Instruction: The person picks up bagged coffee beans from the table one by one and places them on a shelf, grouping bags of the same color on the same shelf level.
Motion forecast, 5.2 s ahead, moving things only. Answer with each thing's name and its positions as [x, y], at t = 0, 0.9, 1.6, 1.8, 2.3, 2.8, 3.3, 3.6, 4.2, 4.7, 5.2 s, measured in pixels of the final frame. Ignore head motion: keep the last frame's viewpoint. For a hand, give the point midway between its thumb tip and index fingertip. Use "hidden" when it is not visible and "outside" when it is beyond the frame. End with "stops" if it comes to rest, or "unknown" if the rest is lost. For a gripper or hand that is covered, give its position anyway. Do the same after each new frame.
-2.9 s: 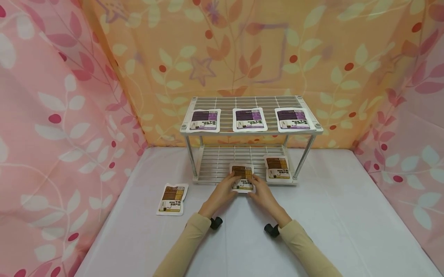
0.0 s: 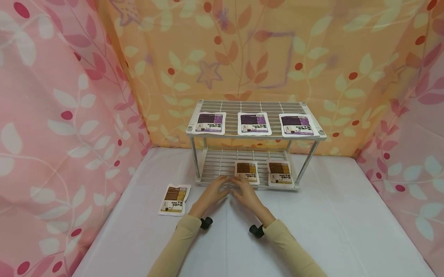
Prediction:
brown and yellow coffee bag: [175, 199] [175, 199] [175, 199] [175, 199] [177, 199] [179, 200] [186, 200] [190, 200] [202, 197] [211, 192] [217, 186]
left hand: [230, 185] [205, 194] [182, 195] [177, 195] [172, 198] [173, 201] [179, 204] [183, 206] [195, 203] [205, 199] [211, 194]
right hand: [229, 185] [213, 195] [200, 200] [198, 201] [191, 202] [187, 205] [191, 206] [195, 207] [206, 204] [217, 199] [222, 193]

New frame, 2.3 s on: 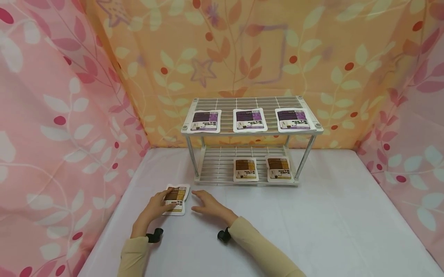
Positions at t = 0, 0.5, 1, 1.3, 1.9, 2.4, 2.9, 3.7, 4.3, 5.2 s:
brown and yellow coffee bag: [176, 199] [178, 200] [185, 200] [188, 200] [201, 196] [210, 190] [215, 184] [217, 175] [218, 170] [218, 169]
left hand: [171, 198] [172, 201] [178, 204] [183, 206] [194, 203] [204, 198] [210, 193] [214, 183] [215, 177] [213, 174]
right hand: [190, 201] [186, 205] [190, 206] [194, 206] [205, 203] [216, 198] [221, 192] [222, 182] [224, 177] [223, 174]

